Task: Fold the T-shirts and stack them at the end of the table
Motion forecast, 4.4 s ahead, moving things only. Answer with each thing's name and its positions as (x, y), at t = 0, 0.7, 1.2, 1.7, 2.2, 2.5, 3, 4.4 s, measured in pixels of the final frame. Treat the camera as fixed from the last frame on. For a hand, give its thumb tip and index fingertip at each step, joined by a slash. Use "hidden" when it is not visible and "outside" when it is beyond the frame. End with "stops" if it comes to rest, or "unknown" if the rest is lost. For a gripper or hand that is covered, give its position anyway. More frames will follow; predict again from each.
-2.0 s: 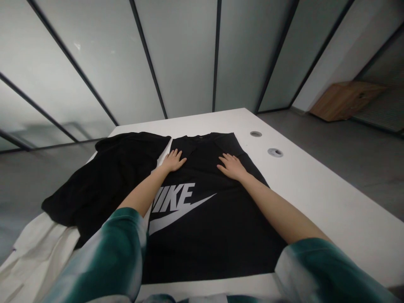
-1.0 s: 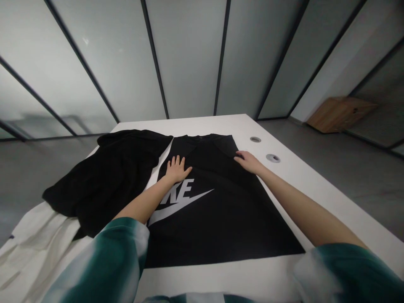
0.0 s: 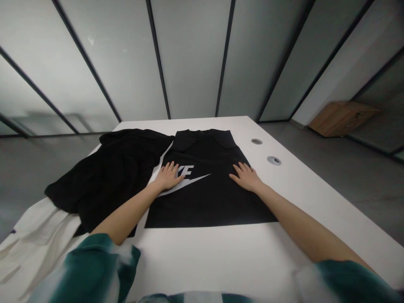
black Nike T-shirt: (208, 175) (206, 166) (206, 162) (208, 157) (209, 154) (208, 153) (206, 153) (209, 183)
left hand: (184, 175)/(177, 165) (179, 170)/(176, 167) (181, 178)/(177, 169) (186, 188)/(182, 170) (173, 178)/(181, 173) (174, 170)/(173, 172) (173, 167)/(171, 172) (172, 161)/(172, 160)
right hand: (230, 174)/(233, 165) (233, 170)/(234, 168) (232, 175)/(233, 170) (230, 177)/(232, 169) (226, 181)/(228, 172) (224, 184)/(229, 169) (233, 175)/(231, 171) (241, 164)/(241, 165)

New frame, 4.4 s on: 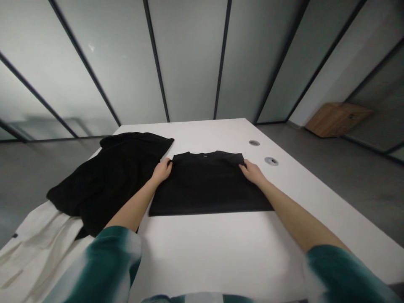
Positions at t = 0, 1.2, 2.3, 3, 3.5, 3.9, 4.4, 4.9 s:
black Nike T-shirt: (208, 183) (207, 180) (204, 170) (207, 180) (208, 180) (209, 178) (209, 150) (203, 131)
left hand: (172, 163)/(172, 162) (168, 153)/(166, 154) (194, 161)/(188, 158) (183, 163)/(179, 161) (186, 162)/(184, 162) (187, 159)/(183, 155) (174, 127)/(172, 125) (170, 116)/(169, 116)
right hand: (240, 164)/(239, 165) (243, 151)/(242, 154) (219, 173)/(217, 172) (234, 167)/(237, 169) (237, 166)/(236, 167) (238, 161)/(239, 164) (257, 127)/(255, 126) (245, 117)/(246, 115)

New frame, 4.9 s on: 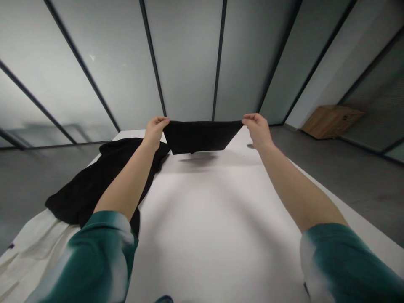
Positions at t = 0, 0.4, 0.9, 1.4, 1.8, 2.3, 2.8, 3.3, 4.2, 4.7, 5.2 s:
black Nike T-shirt: (202, 136) (199, 164) (201, 169) (197, 171) (197, 170) (204, 178) (200, 176) (200, 179) (203, 169) (203, 165) (202, 169)
left hand: (169, 123)/(168, 122) (173, 163)/(173, 161) (177, 173)/(178, 166) (180, 171)/(178, 168) (181, 173)/(181, 167) (192, 187)/(192, 178) (182, 174)/(184, 172) (185, 177)/(187, 178) (186, 157)/(183, 163) (184, 156)/(182, 155) (182, 184)/(192, 175)
right hand: (241, 122)/(243, 121) (236, 160)/(235, 160) (217, 177)/(214, 177) (213, 180)/(209, 178) (210, 184)/(207, 185) (221, 174)/(220, 171) (217, 181)/(214, 176) (220, 177)/(215, 175) (213, 151)/(214, 157) (214, 144)/(212, 142) (227, 180)/(221, 178)

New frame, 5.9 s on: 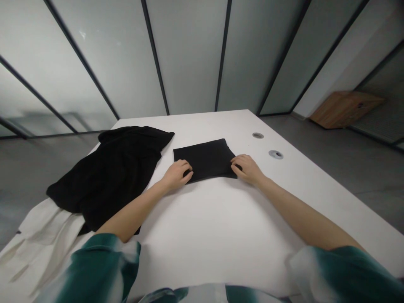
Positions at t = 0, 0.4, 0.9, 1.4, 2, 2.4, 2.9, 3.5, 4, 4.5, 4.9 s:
black Nike T-shirt: (205, 160) (204, 157) (208, 160) (210, 155) (210, 162) (206, 166) (206, 163) (272, 145) (278, 143) stops
left hand: (192, 173)/(193, 172) (199, 170)/(198, 164) (193, 171)/(194, 164) (198, 173)/(200, 172) (188, 154)/(186, 157) (185, 152)/(184, 151) (199, 172)/(198, 160) (180, 172)/(179, 164) stops
right hand: (232, 167)/(229, 169) (219, 169)/(216, 166) (222, 169)/(219, 164) (213, 180)/(214, 168) (232, 159)/(230, 160) (218, 151)/(219, 147) (208, 176)/(202, 168) (263, 153)/(266, 150) (269, 150)/(271, 148) (227, 161)/(226, 157) (228, 163)/(226, 158)

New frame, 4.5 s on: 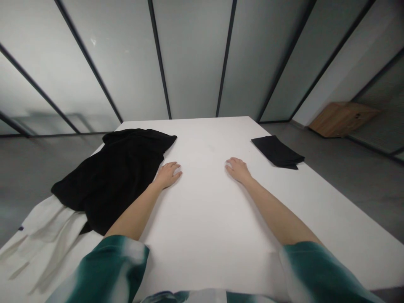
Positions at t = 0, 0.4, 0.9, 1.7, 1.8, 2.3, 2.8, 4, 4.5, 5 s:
black T-shirt with pink lettering: (113, 174) (113, 174) (113, 174) (113, 174) (113, 173) (110, 172) (172, 161) (206, 186) (206, 157) (196, 163)
left hand: (180, 173)/(180, 167) (180, 173)/(180, 167) (180, 173)/(180, 167) (169, 158)/(164, 151) (164, 151)/(160, 146) (145, 146)/(142, 145) (190, 115)/(197, 119) (190, 180)/(189, 175) (161, 118)/(160, 119) (183, 170)/(178, 163)
right hand: (228, 165)/(226, 161) (228, 167)/(226, 163) (228, 167)/(227, 163) (228, 167)/(226, 163) (228, 167)/(226, 163) (228, 167)/(226, 163) (226, 166)/(230, 152) (248, 171)/(244, 171) (253, 113)/(254, 108) (221, 175)/(223, 177)

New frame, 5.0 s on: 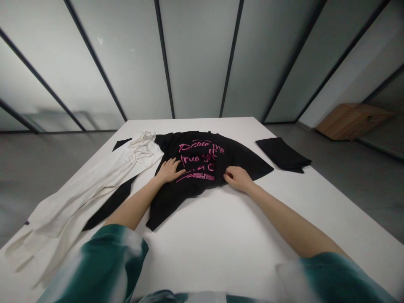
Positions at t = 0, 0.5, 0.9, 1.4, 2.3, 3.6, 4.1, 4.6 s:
black T-shirt with pink lettering: (199, 163) (197, 163) (199, 160) (198, 156) (211, 189) (212, 194) stops
left hand: (185, 170)/(180, 162) (180, 161)/(179, 157) (199, 183)/(192, 177) (183, 158)/(190, 162) (191, 164)/(189, 156) (186, 163)/(183, 160) stops
right hand: (223, 176)/(226, 178) (238, 166)/(236, 167) (229, 173)/(229, 171) (206, 169)/(213, 161) (224, 165)/(226, 160) (251, 154)/(252, 155) (265, 147)/(272, 147) (267, 148)/(271, 145)

